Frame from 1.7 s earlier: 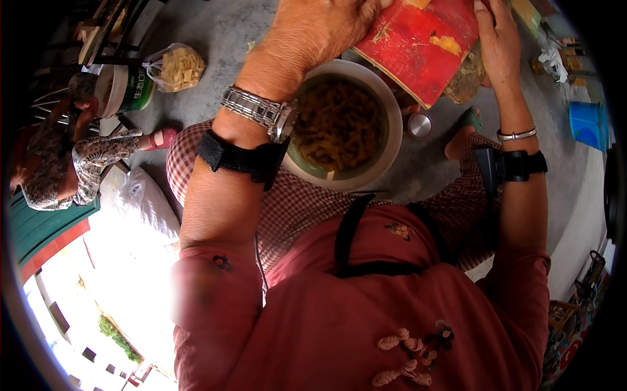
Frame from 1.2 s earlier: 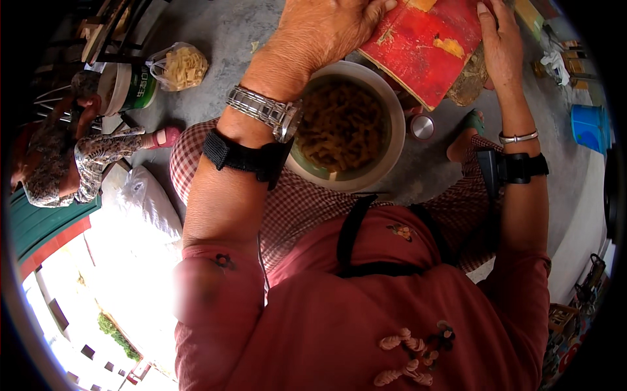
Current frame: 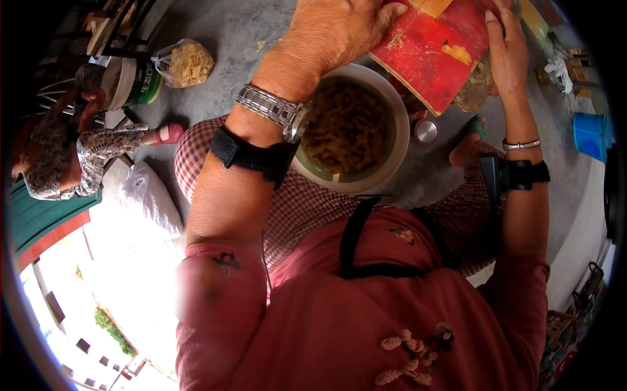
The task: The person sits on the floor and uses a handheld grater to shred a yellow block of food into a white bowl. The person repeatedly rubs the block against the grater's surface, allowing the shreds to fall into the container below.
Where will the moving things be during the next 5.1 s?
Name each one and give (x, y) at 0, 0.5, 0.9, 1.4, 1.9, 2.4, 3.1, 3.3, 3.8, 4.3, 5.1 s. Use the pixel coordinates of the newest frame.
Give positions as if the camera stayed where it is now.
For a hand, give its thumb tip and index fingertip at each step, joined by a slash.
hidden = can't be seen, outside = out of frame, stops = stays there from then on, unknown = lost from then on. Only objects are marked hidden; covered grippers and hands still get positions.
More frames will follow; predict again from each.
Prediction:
left hand: (398, 5)/outside (400, 5)/outside (396, 9)/outside (386, 8)/outside (384, 8)/outside (378, 8)/outside stops

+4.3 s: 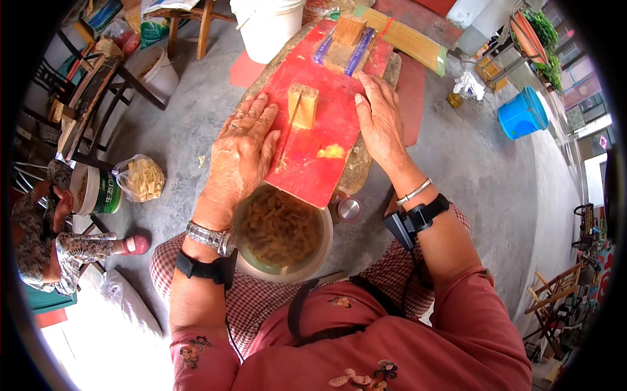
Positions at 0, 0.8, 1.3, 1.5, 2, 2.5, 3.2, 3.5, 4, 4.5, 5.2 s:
left hand: (273, 131)/(272, 106) (271, 132)/(271, 106) (269, 134)/(269, 106) (267, 133)/(264, 105) (260, 126)/(248, 102) stops

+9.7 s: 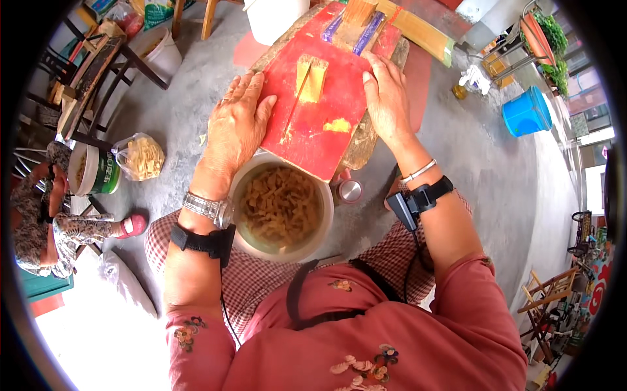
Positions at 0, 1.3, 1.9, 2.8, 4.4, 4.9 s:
right hand: (367, 77)/(368, 55) (385, 94)/(364, 72) (388, 93)/(371, 81) (383, 90)/(366, 79) (367, 78)/(368, 69) (366, 78)/(371, 66)

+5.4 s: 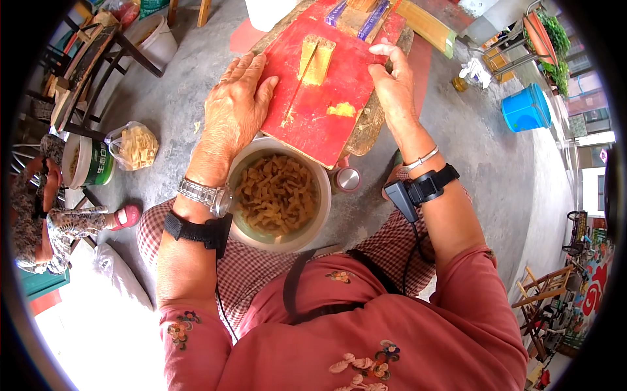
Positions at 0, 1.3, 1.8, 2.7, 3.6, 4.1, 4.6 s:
right hand: (369, 65)/(371, 50) (370, 63)/(372, 50) (376, 66)/(373, 49) (338, 80)/(363, 54) (357, 80)/(350, 62) (342, 117)/(334, 81) (353, 139)/(339, 83)

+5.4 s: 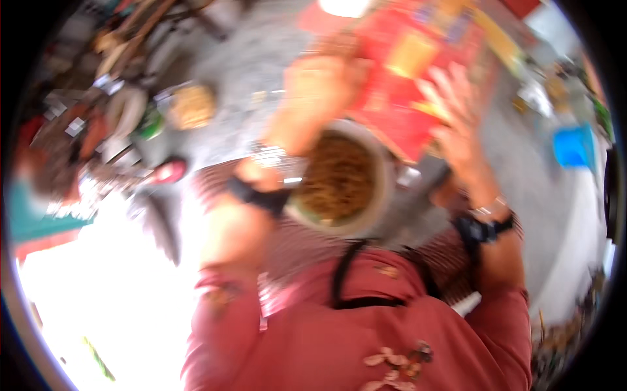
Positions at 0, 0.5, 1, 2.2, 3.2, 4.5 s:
right hand: (431, 123)/(424, 83) (442, 113)/(434, 81) (435, 94)/(436, 73) unknown

